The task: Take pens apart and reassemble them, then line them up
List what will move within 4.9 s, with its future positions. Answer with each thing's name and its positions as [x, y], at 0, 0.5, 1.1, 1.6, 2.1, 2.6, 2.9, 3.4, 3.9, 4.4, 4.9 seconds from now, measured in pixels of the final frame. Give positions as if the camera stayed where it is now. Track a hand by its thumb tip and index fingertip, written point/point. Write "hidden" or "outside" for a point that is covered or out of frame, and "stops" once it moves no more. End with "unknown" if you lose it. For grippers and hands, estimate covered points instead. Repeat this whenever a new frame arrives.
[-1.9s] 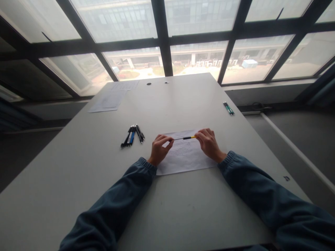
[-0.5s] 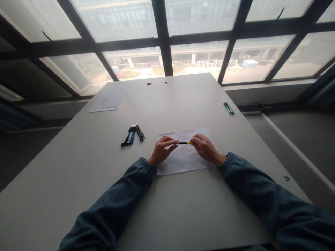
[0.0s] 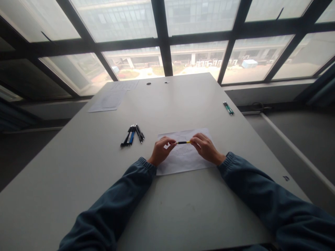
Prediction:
left hand: [176, 144]/[176, 143] [177, 145]/[175, 145] [178, 146]/[177, 145] [178, 147]/[178, 145] [178, 148]/[176, 138] [176, 145]/[172, 151] [177, 146]/[176, 145] [178, 147]/[175, 141] [177, 146]/[173, 151] [179, 148]/[177, 144] [174, 144]/[172, 153]

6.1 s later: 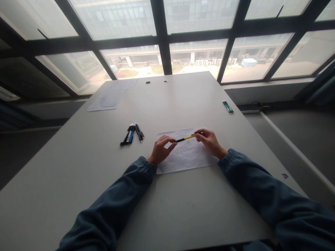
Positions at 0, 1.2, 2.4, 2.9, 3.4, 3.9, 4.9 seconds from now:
yellow pen with black grip: [187, 138] [211, 132] [202, 139] [202, 139] [208, 136] [197, 141] [187, 138]
right hand: [196, 134]/[195, 134] [217, 121]/[206, 126] [192, 141]/[197, 143] [193, 141]/[197, 143] [195, 135]/[200, 139] [192, 140]/[193, 142] [200, 132]/[196, 135]

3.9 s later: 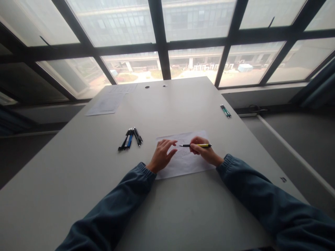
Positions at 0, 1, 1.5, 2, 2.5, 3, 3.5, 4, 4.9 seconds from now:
yellow pen with black grip: [196, 146] [185, 142] [184, 142] [181, 141] [182, 143] [212, 126] [222, 123] [221, 116] [224, 112]
left hand: [177, 149]/[177, 143] [173, 146]/[173, 146] [172, 145]/[172, 144] [169, 142]/[169, 141] [170, 143]/[170, 141] [163, 140]/[165, 135] [165, 142]/[167, 139] [166, 143]/[169, 142] [169, 144]/[172, 144]
right hand: [191, 145]/[192, 146] [198, 137]/[194, 140] [198, 137]/[194, 140] [194, 141]/[193, 140] [196, 143]/[195, 144] [220, 129]/[218, 130] [228, 130]/[228, 131] [226, 123]/[225, 123] [226, 118]/[226, 119]

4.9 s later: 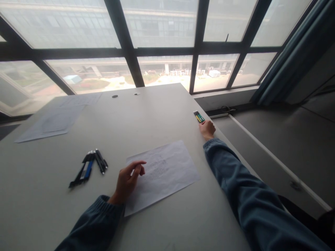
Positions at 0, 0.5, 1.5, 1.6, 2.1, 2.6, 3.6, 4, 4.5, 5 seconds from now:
left hand: [141, 165]/[145, 165] [142, 166]/[146, 165] [143, 167]/[147, 165] [143, 167]/[147, 165] [143, 167]/[147, 165] [144, 167]/[147, 166] [137, 165]/[141, 165] [140, 166]/[145, 165] [140, 165]/[145, 164] [136, 163]/[139, 159]
right hand: [202, 124]/[202, 125] [202, 124]/[202, 125] [202, 124]/[203, 125] [203, 124]/[203, 124] [202, 124]/[202, 125] [202, 124]/[202, 124] [183, 148]/[181, 147] [179, 155]/[176, 156] stops

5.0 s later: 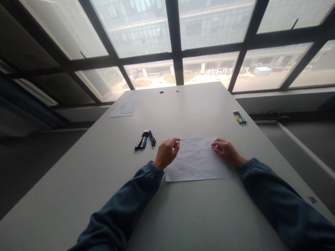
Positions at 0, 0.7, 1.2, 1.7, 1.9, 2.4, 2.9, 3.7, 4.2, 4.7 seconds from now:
black pen with white label: [141, 142] [141, 142] [141, 141] [146, 131] [162, 133] [192, 146] [197, 145] stops
left hand: [178, 144]/[180, 142] [140, 133]/[140, 132] [143, 138]/[142, 136] [147, 131]/[147, 128] [163, 133]/[162, 131] [190, 148]/[187, 146] [186, 148]/[184, 144] stops

